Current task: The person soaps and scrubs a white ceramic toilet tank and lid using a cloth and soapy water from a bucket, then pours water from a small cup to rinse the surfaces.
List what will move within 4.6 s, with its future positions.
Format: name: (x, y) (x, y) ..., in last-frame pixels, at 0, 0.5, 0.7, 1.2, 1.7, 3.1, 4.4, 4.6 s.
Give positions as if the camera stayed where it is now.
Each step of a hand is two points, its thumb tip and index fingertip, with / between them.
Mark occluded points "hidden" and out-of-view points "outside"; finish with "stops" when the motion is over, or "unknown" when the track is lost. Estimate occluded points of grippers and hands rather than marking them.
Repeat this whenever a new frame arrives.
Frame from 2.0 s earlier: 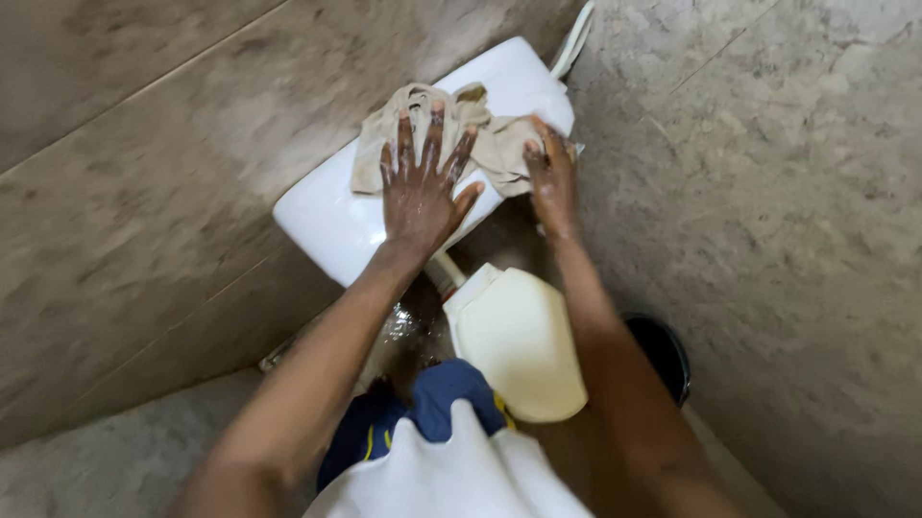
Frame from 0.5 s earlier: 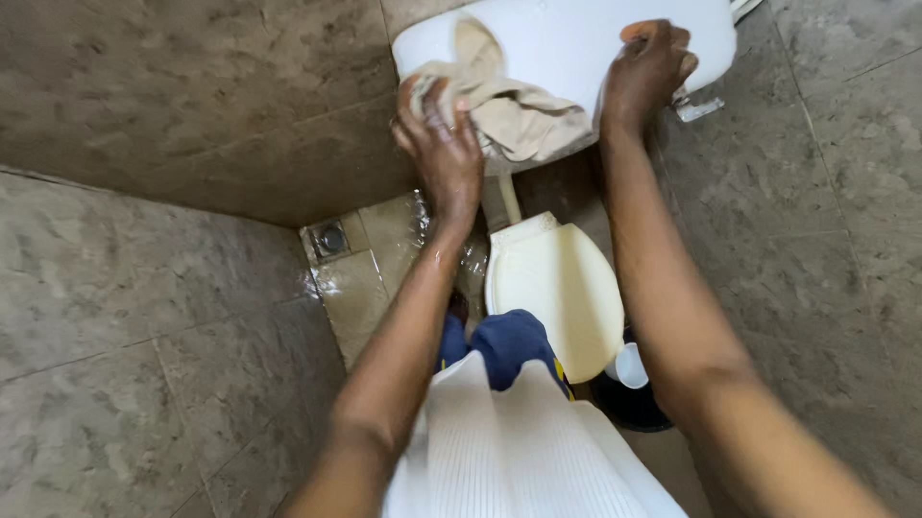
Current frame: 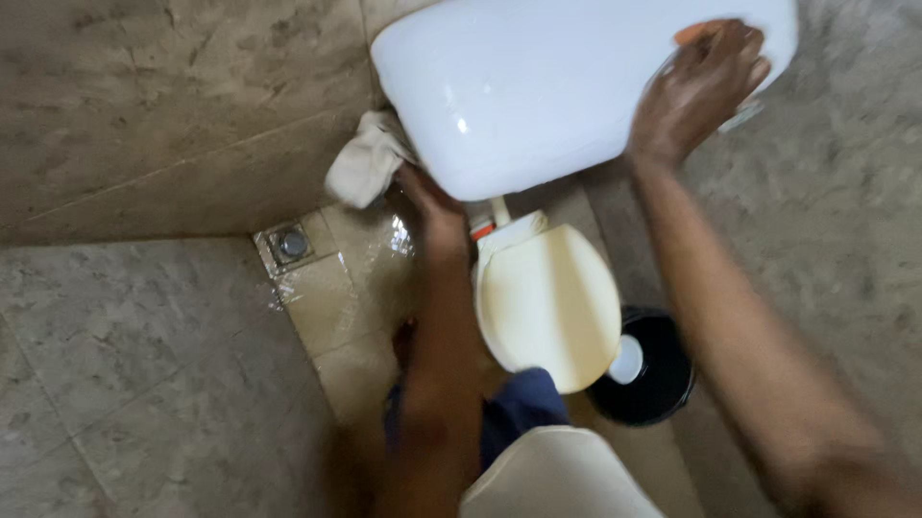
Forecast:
beige cleaning cloth: (369, 158) (377, 140) (387, 148) (412, 117) (537, 206) (483, 238) (508, 220) (539, 202)
left hand: (415, 162)/(422, 160) (408, 154)/(416, 156) (405, 161)/(416, 166) (475, 188)/(390, 99) (507, 114)/(538, 138) (572, 120)/(588, 85) (582, 110)/(595, 82) (560, 134)/(586, 94)
right hand: (703, 45)/(688, 42) (731, 58)/(719, 58) (722, 55)/(714, 52) (487, 132)/(481, 119) (619, 218)/(601, 169) (532, 229)/(524, 218) (551, 217)/(536, 220) (650, 185)/(668, 188)

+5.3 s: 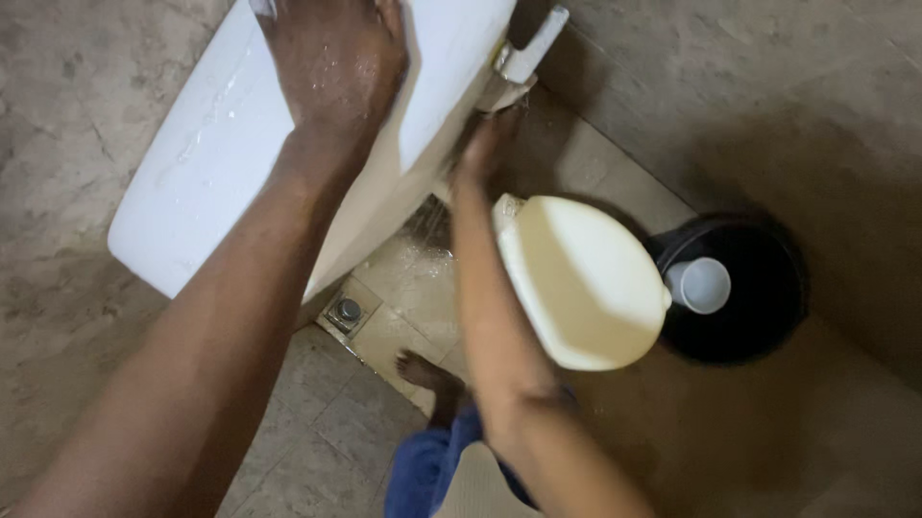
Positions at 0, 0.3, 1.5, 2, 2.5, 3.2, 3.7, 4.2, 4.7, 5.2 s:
beige cleaning cloth: (498, 89) (499, 148) (490, 172) (500, 56) (511, 26) outside outside outside outside outside
right hand: (495, 96)/(500, 85) (526, 122)/(524, 123) (514, 130)/(511, 127) (489, 148)/(519, 126) (508, 73)/(509, 79) outside outside outside outside outside

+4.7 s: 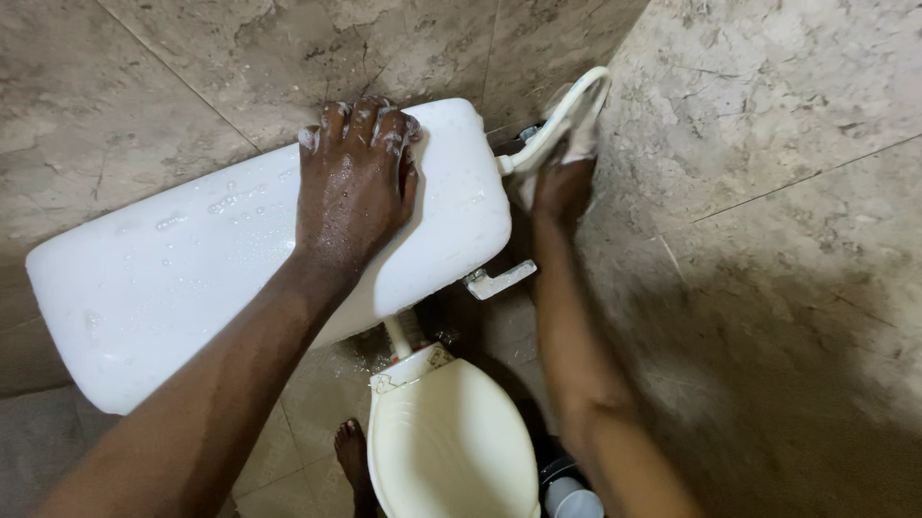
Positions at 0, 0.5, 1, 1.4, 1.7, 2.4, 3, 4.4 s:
beige cleaning cloth: (571, 137) (569, 137) (572, 151) (510, 130) (542, 149) (537, 146) (564, 150) (563, 157)
right hand: (564, 138)/(579, 153) (586, 92)/(577, 121) (601, 116)/(588, 143) (519, 122)/(519, 135) (529, 157)/(530, 165) (543, 151)/(516, 153) (603, 131)/(587, 140) (514, 176)/(523, 158)

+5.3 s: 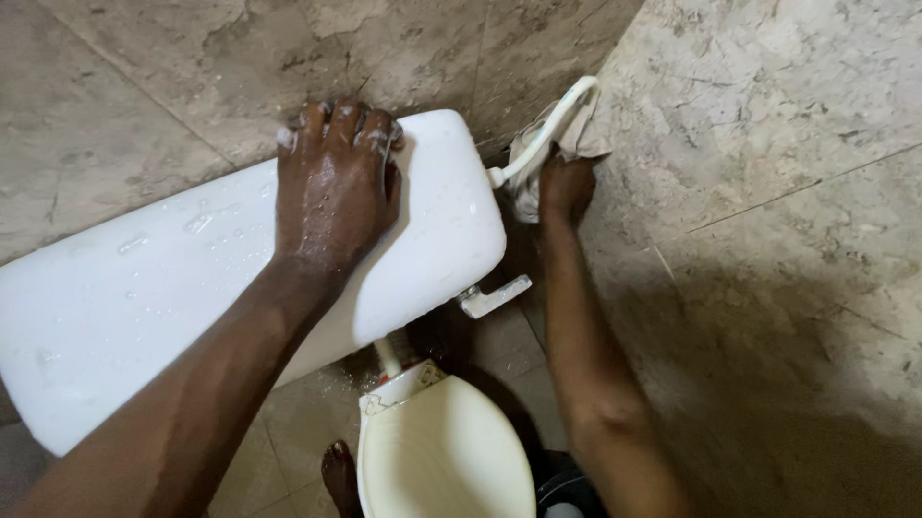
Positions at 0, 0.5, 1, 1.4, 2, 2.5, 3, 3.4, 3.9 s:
beige cleaning cloth: (555, 144) (601, 112) (559, 108) (564, 115) (546, 138) (520, 143) (471, 119) (444, 242) (306, 284)
left hand: (382, 170)/(374, 119) (380, 164)/(375, 122) (384, 166)/(378, 118) (381, 165)/(376, 120) (381, 160)/(379, 119) (373, 155)/(373, 124) (375, 145)/(375, 106) (364, 129)/(378, 109) (198, 247)/(232, 211)
right hand: (555, 150)/(567, 160) (586, 92)/(596, 95) (551, 67)/(567, 73) (564, 75)/(577, 87) (502, 149)/(519, 133) (505, 139)/(490, 141) (430, 132)/(476, 144) (379, 238)/(424, 221) (367, 247)/(410, 240)

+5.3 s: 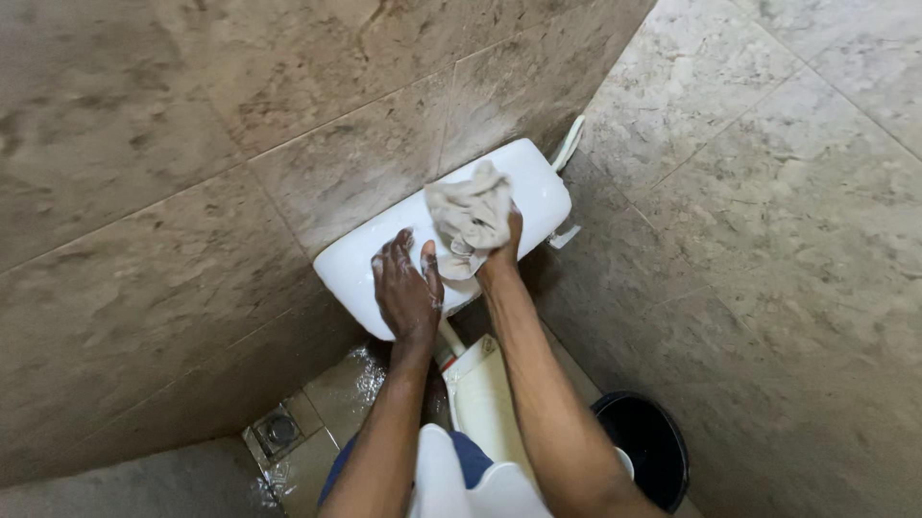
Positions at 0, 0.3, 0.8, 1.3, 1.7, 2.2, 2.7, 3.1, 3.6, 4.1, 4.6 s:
beige cleaning cloth: (468, 216) (420, 241) (391, 264) (470, 234) (518, 273) (521, 213) (488, 287) (519, 282) (549, 248) (533, 269) (473, 320)
left hand: (427, 245)/(405, 233) (421, 249)/(399, 229) (387, 251)/(376, 239) (482, 218)/(471, 192) (504, 234)/(501, 239) (422, 250)/(424, 233) (423, 256)/(418, 240) stops
right hand: (488, 203)/(483, 196) (426, 257)/(438, 246) (440, 290)/(439, 265) (511, 245)/(500, 227) (503, 275)/(536, 245) (523, 211)/(534, 210) (463, 270)/(484, 255) (508, 259)/(513, 259) (561, 234)/(570, 246) (512, 234)/(529, 233) (465, 240)/(485, 231)

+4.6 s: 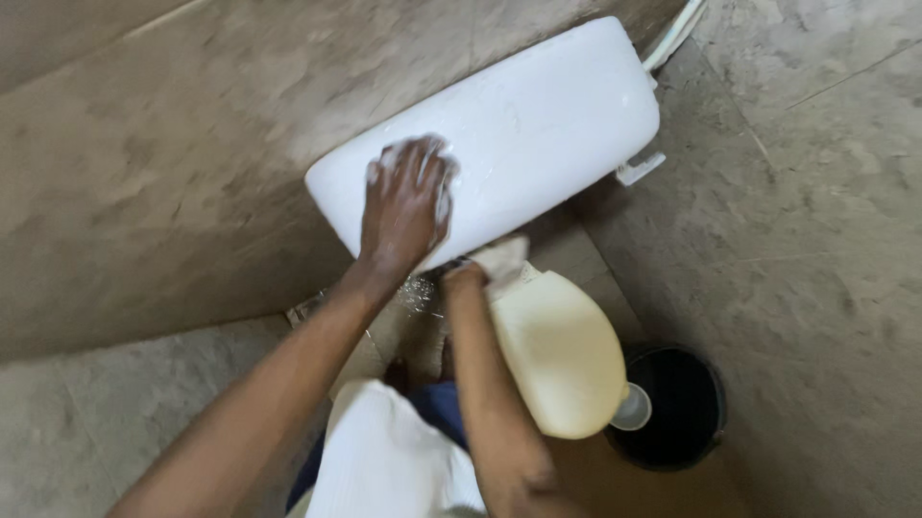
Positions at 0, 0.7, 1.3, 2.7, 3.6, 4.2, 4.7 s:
beige cleaning cloth: (500, 262) (457, 283) (348, 229) (363, 226) (361, 224) (348, 244) (352, 249)
left hand: (439, 195)/(437, 158) (472, 327)/(431, 278) (384, 260)/(374, 235) (385, 242)/(372, 222) (362, 220)/(364, 214) (391, 238)/(397, 233) (346, 235)/(362, 227)
right hand: (501, 162)/(529, 151) (449, 298)/(467, 262) (438, 185)/(475, 142) (429, 200)/(455, 169) (425, 196)/(452, 166) (423, 195)/(449, 165) (428, 199)/(454, 171)

